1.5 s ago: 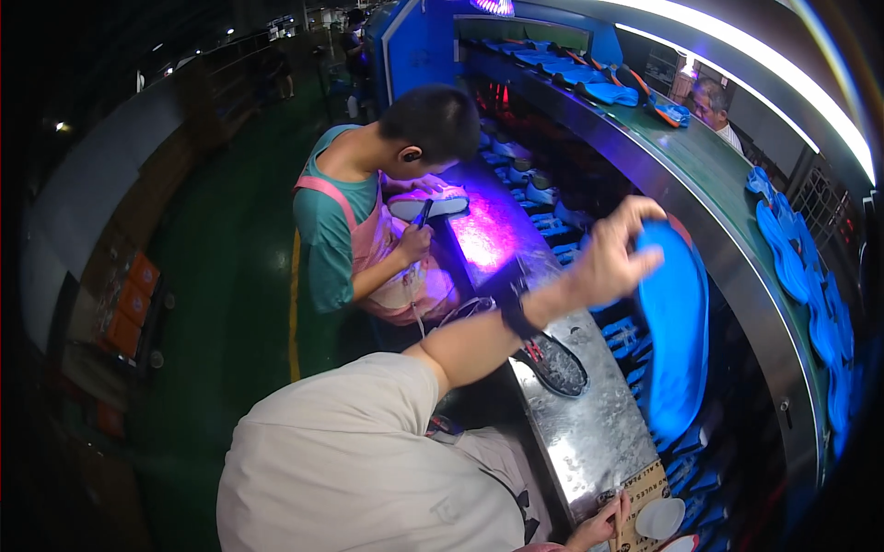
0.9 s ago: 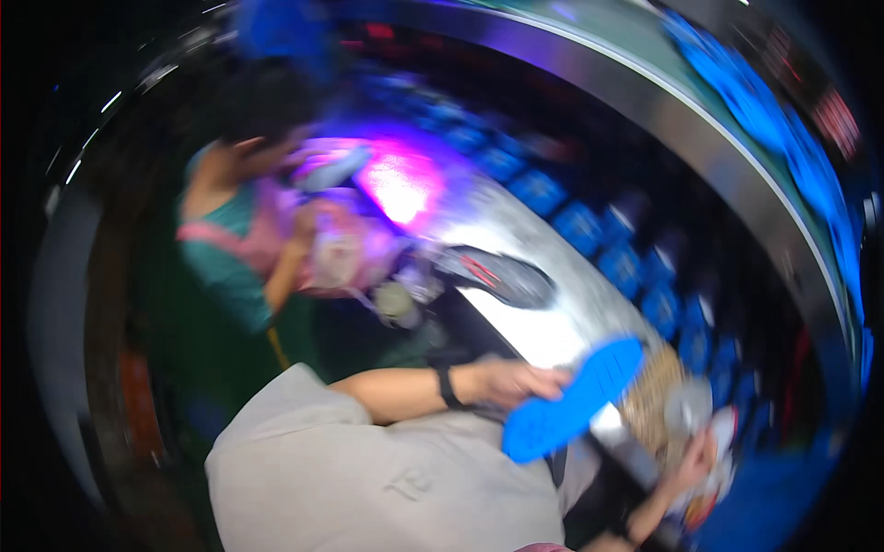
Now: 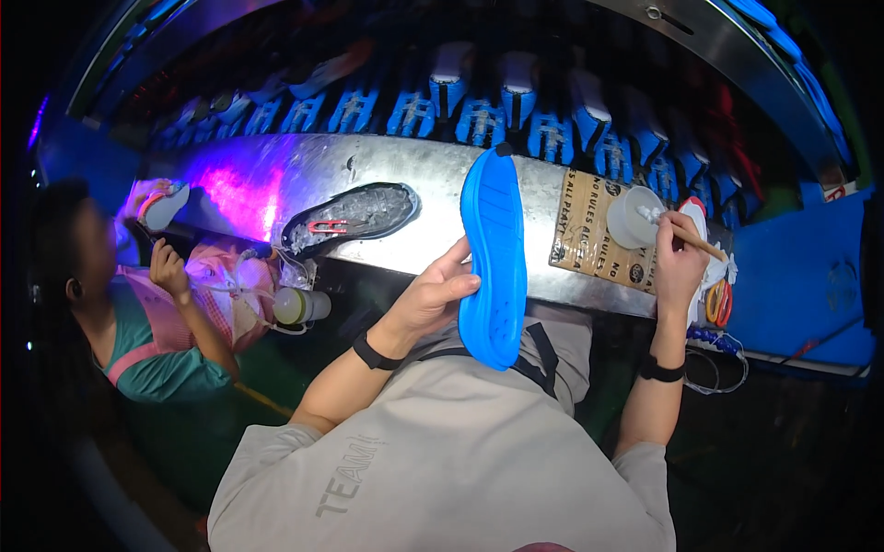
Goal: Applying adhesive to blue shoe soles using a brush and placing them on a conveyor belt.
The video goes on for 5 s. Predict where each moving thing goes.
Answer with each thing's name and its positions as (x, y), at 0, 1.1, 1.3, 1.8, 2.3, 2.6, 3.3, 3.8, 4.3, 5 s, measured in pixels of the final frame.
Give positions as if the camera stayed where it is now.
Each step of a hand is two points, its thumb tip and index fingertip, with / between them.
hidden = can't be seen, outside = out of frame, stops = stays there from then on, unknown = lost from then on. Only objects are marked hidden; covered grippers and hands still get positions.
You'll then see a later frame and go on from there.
wooden-handled glue brush: (684, 235) (601, 258) (598, 278) (604, 294) (632, 281) (586, 262) (573, 266) (572, 262) (570, 262) (563, 272)
blue shoe sole: (493, 258) (496, 265) (495, 258) (490, 251) (455, 235) (427, 226) (396, 202) (432, 189) outside outside
left hand: (477, 281)/(492, 232) (485, 308)/(501, 239) (487, 305)/(498, 228) (483, 296)/(494, 224) (426, 238)/(485, 223) (402, 244)/(464, 224) (362, 233)/(427, 208) (343, 225)/(424, 206) outside outside
right hand: (663, 221)/(662, 218) (575, 249)/(571, 245) (567, 271)/(563, 270) (569, 288)/(569, 286) (616, 275)/(607, 262) (575, 253)/(574, 240) (560, 252)/(559, 239) (559, 252)/(558, 237) (560, 252)/(558, 239) (550, 265)/(551, 251)

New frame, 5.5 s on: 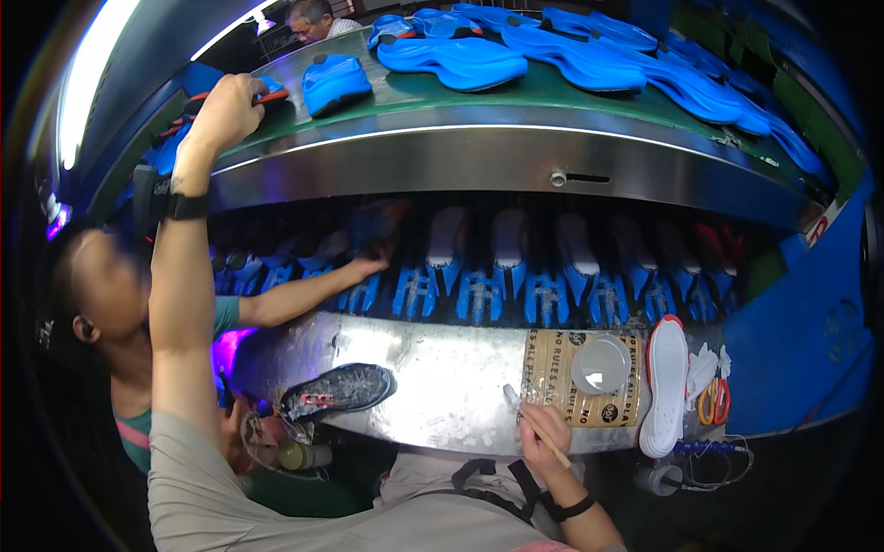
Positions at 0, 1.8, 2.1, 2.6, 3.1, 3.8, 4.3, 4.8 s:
wooden-handled glue brush: (537, 426) (538, 419) (517, 420) (512, 433) (511, 447) (507, 463) (547, 434) (528, 412)
blue shoe sole: (260, 91) (425, 415) (434, 416) (424, 411) (412, 401) (406, 385) (381, 383) (359, 376)
left hand: (257, 109)/(262, 93) (424, 478)/(429, 399) (433, 486)/(429, 405) (420, 481)/(423, 394) (407, 479)/(416, 388) (411, 481)/(402, 384) (371, 469)/(394, 377) (299, 399)/(377, 393)
right hand: (525, 421)/(526, 407) (517, 415)/(514, 407) (493, 413)/(491, 405) (484, 429)/(481, 426) (482, 444)/(480, 444) (479, 459)/(478, 458) (531, 428)/(525, 419) (515, 408)/(512, 397)

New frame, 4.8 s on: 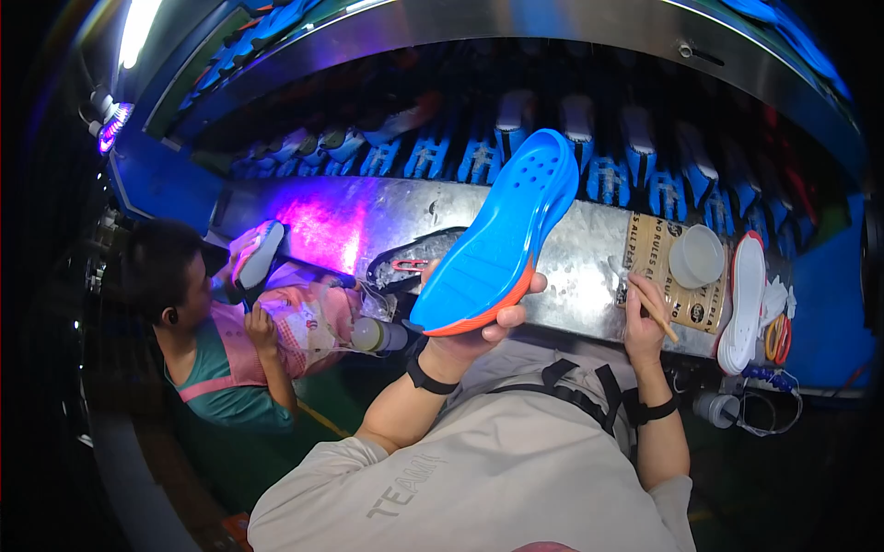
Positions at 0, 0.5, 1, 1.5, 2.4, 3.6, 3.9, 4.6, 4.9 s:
wooden-handled glue brush: (645, 299) (646, 308) (643, 309) (644, 308) (744, 271) (658, 306) (648, 331) (645, 357) (674, 337)
blue shoe sole: (499, 235) (508, 73) outside stops
blue shoe sole: hidden (224, 11) (295, 0) (265, 21) (557, 347) (566, 327) (558, 316) (549, 301) (528, 290)
left hand: (429, 259)/(526, 251) (373, 56)/(527, 44) outside/(288, 8) (249, 36)/(240, 53) (534, 340)/(575, 319) (549, 355)/(567, 292) (546, 348)/(557, 279) (537, 334)/(549, 269) (502, 302)/(544, 269)
right hand: (634, 293)/(632, 281) (631, 297)/(629, 286) (629, 299)/(629, 287) (628, 296)/(627, 284) (729, 263)/(727, 262) (636, 298)/(634, 291) (624, 322)/(621, 317) (615, 352)/(614, 349) (660, 333)/(655, 318)

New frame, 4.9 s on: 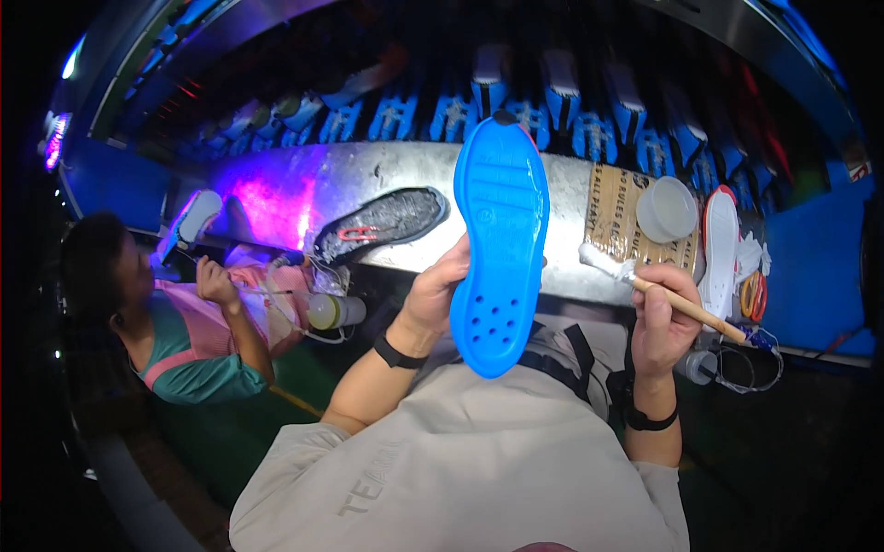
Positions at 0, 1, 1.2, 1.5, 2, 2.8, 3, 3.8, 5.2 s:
wooden-handled glue brush: (663, 294) (604, 269) (605, 275) (606, 272) (601, 264) (609, 279) (605, 276) (697, 262) (683, 259)
blue shoe sole: (499, 246) (448, 224) (466, 218) (506, 230) outside outside outside hidden hidden
blue shoe sole: hidden hidden outside outside outside outside outside hidden (492, 233)
left hand: (470, 261)/(513, 223) (420, 240)/(478, 222) (433, 231)/(488, 220) (437, 244)/(515, 255) outside outside outside outside (437, 245)/(499, 243)
right hand: (649, 290)/(641, 274) (596, 258)/(597, 243) (594, 258)/(596, 243) (595, 259)/(596, 242) (594, 257)/(594, 241) (598, 264)/(600, 249) (596, 264)/(601, 251) (699, 247)/(685, 242) (686, 258)/(675, 240)

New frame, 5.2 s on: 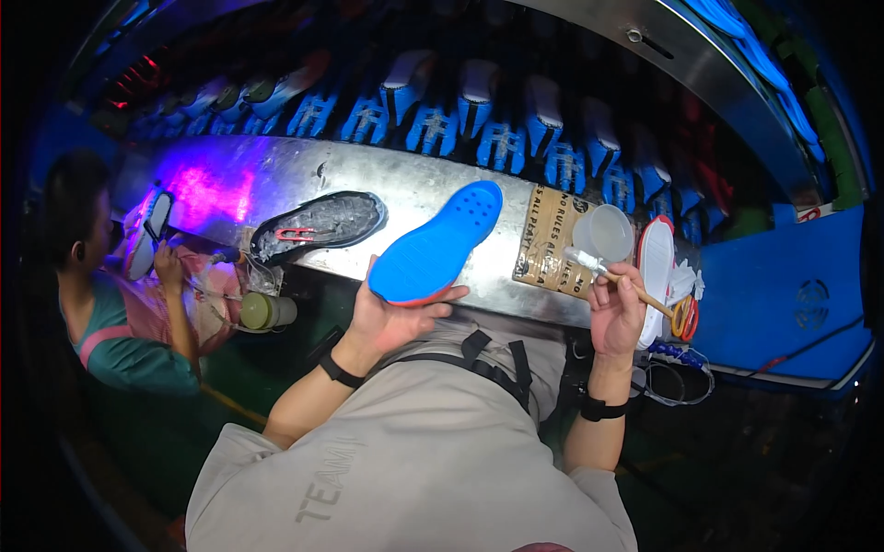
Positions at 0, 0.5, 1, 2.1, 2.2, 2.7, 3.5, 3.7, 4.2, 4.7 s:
wooden-handled glue brush: (622, 283) (592, 285) (579, 262) (552, 309) (551, 319) (544, 324) (575, 302) (560, 287) (544, 280) (547, 278)
blue shoe sole: (435, 246) (469, 232) (480, 237) (463, 225) (461, 225) (460, 218) (444, 209) (431, 212) (428, 215) hidden
left hand: (381, 253)/(441, 256) (436, 256)/(479, 254) (470, 319)/(481, 258) (455, 309)/(474, 253) (454, 310)/(471, 252) (455, 314)/(465, 240) (405, 293)/(467, 241) (366, 265)/(462, 240) (345, 268)/(451, 254) outside
right hand: (624, 282)/(615, 265) (584, 278)/(576, 266) (560, 254)/(558, 239) (529, 298)/(527, 290) (524, 311)/(521, 302) (518, 313)/(514, 305) (571, 293)/(567, 276) (548, 274)/(550, 260) (535, 274)/(537, 261) (539, 272)/(541, 260)

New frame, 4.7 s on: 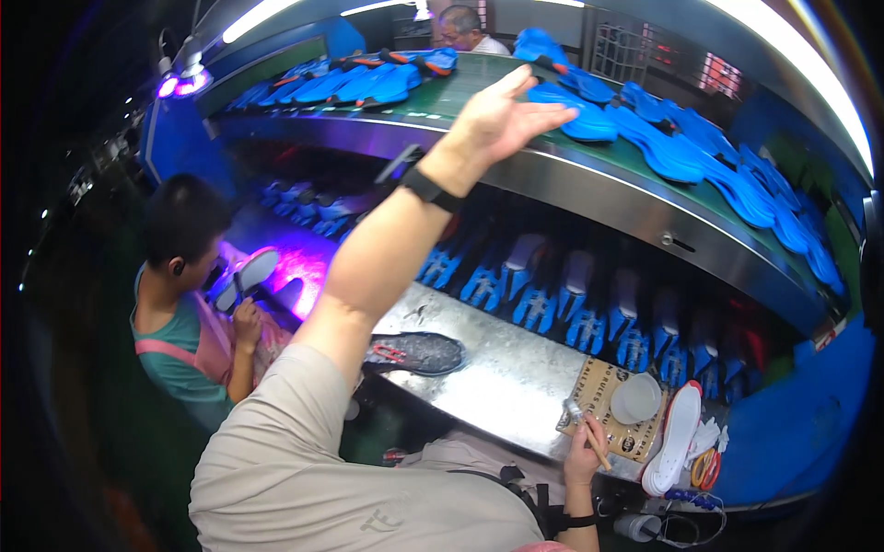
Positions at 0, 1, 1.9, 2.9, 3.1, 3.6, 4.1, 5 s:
wooden-handled glue brush: (588, 433) (655, 431) (663, 426) (611, 429) (614, 424) (608, 430) (597, 436) (604, 453)
blue shoe sole: (380, 86) (376, 78) (509, 426) (521, 422) (521, 423) (521, 417) (516, 410) (501, 390)
left hand: (521, 63)/(546, 78) (315, 63)/(303, 71) (495, 409)/(526, 411) (498, 435)/(523, 407) (498, 439)/(524, 409) (494, 438)/(521, 402) (490, 435)/(517, 396) (480, 397)/(505, 374)
right hand: (582, 428)/(586, 419) (643, 420)/(643, 415) (653, 417)/(654, 410) (592, 427)/(592, 419) (601, 419)/(603, 410) (592, 426)/(592, 420) (575, 433)/(576, 427) (581, 451)/(580, 442)

